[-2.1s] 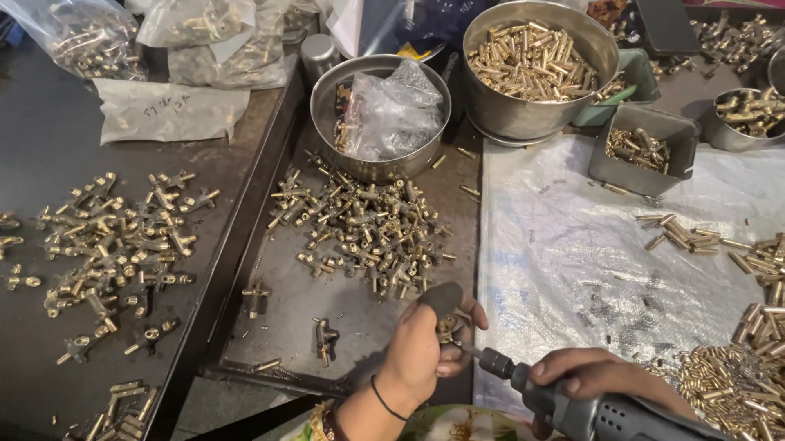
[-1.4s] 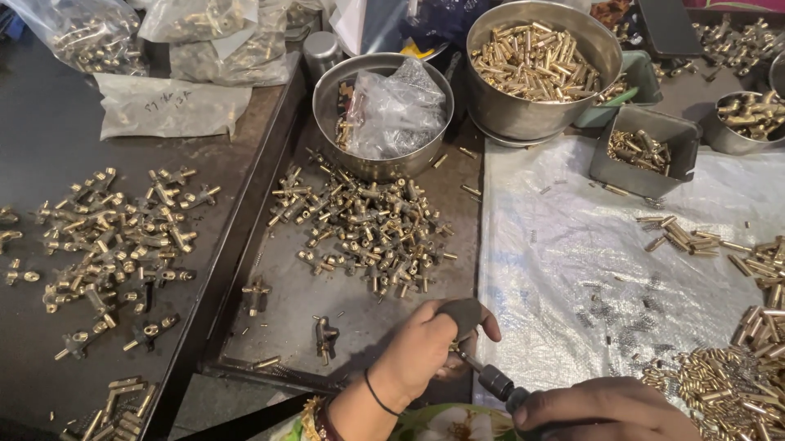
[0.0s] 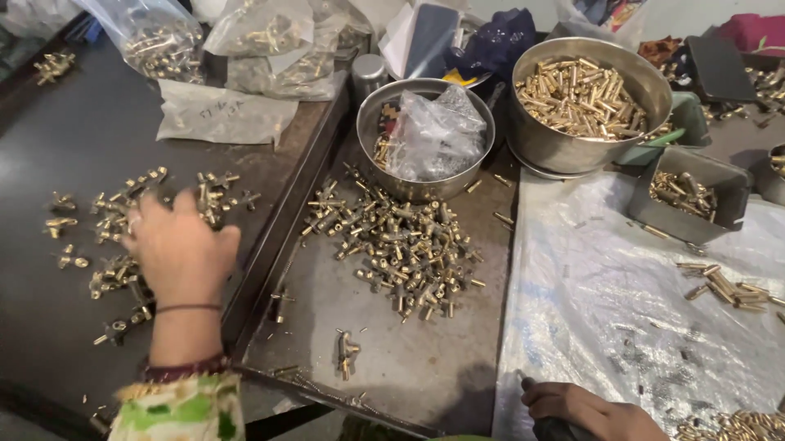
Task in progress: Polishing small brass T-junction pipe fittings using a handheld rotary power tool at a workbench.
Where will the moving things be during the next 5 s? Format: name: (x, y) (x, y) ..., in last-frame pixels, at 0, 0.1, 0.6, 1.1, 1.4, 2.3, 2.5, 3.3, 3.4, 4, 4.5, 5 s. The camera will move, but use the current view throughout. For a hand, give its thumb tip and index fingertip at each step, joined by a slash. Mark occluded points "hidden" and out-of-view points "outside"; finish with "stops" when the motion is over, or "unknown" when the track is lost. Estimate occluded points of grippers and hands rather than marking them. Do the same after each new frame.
grey rotary power tool: (554, 423) (547, 422) (520, 399) (594, 419) (639, 396) (616, 369) (610, 380) (548, 373) (546, 368) (562, 374) (550, 384) (549, 385)
pile of brass T-junction fittings: (399, 245) (399, 245) (398, 255) (433, 279) (449, 293) (435, 276) stops
brass T-junction fitting: hidden hidden hidden hidden hidden (347, 288) (338, 278) (411, 310) (411, 307) (419, 317) hidden hidden
left hand: (239, 230)/(213, 198) (276, 218)/(255, 188) (346, 203)/(346, 188) (390, 277)/(386, 256) (404, 317)/(409, 284) (336, 300)/(348, 282) (332, 281)/(342, 264) (412, 271)/(433, 307) (406, 266)/(434, 304) (409, 307)/(427, 292) (317, 302)/(340, 276) (367, 294)/(379, 294)
right hand: (554, 432)/(537, 413) (555, 430)/(536, 414) (554, 410)/(537, 408) (551, 414)/(544, 389) (563, 400)/(565, 361) (570, 377)/(572, 342) (566, 393)/(574, 346) (503, 390)/(517, 337) (504, 390)/(516, 335) (512, 391)/(525, 340) (503, 396)/(522, 348) (500, 401)/(514, 350)

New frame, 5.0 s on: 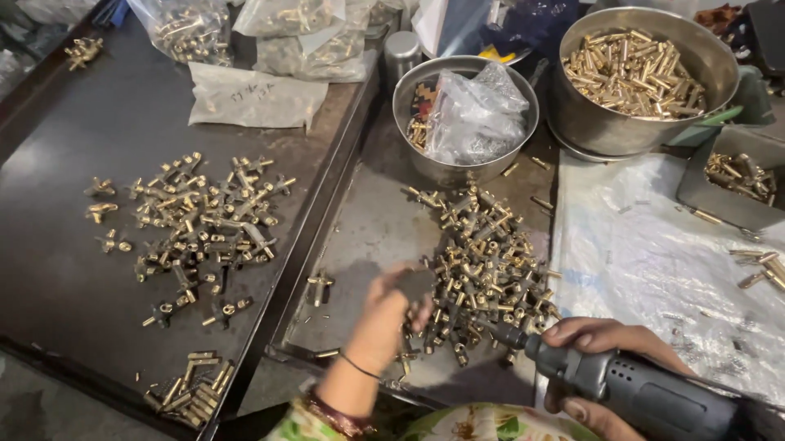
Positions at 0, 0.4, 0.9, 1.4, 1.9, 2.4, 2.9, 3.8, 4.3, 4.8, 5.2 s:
grey rotary power tool: (623, 383) (633, 397) (601, 407) (545, 405) (603, 413) (590, 418) (617, 411) (576, 406) (552, 419) (552, 413) (608, 394)
brass T-junction fitting: (413, 306) (467, 323) (461, 329) (468, 344) (280, 237) hidden hidden hidden hidden hidden hidden
brass T-junction fitting: hidden hidden hidden hidden (402, 351) (398, 346) (459, 333) (348, 330) (297, 329) stops
brass T-junction fitting: hidden hidden hidden hidden hidden hidden hidden (405, 313) (396, 313) (401, 329) (450, 331)
left hand: (417, 285)/(428, 285) (469, 286)/(484, 318) (456, 283)/(479, 310) (471, 310)/(491, 324) (330, 269)/(322, 241) (383, 372)/(409, 344) (463, 293)/(471, 306) (379, 280)/(376, 287) (394, 335)/(381, 310) (381, 358)/(400, 311) (456, 303)/(456, 316)
right hand: (568, 397)/(583, 346) (574, 413)/(590, 356) (620, 401)/(581, 381) outside/(545, 432) (623, 409)/(584, 402) (591, 417)/(563, 395) (597, 405)/(576, 376) (535, 413)/(528, 380) (537, 425)/(513, 390) (537, 412)/(514, 382) (550, 406)/(562, 359)

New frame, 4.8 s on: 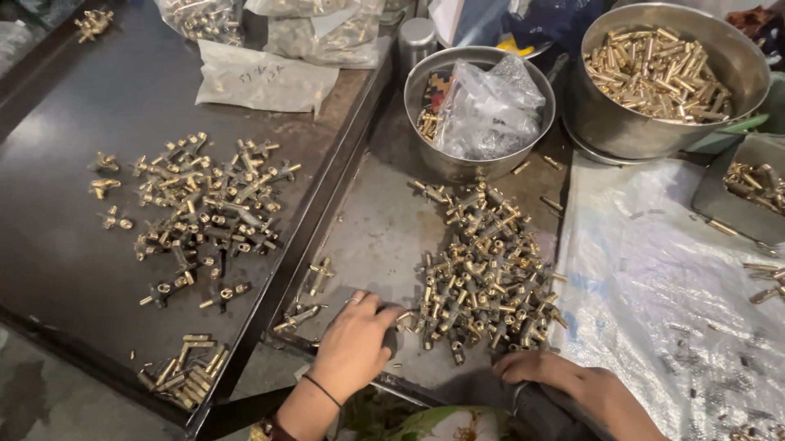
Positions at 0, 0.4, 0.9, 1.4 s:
grey rotary power tool: (549, 412) (608, 396) (608, 397) (580, 422)
brass T-junction fitting: (402, 320) (452, 324) (453, 326) (460, 336)
left hand: (381, 347)/(402, 302) (459, 297)/(458, 310) (458, 288)/(474, 323) (464, 304)/(483, 325)
right hand: (535, 410)/(513, 379) (549, 404)/(563, 358) (558, 415)/(568, 356) (601, 433)/(569, 410)

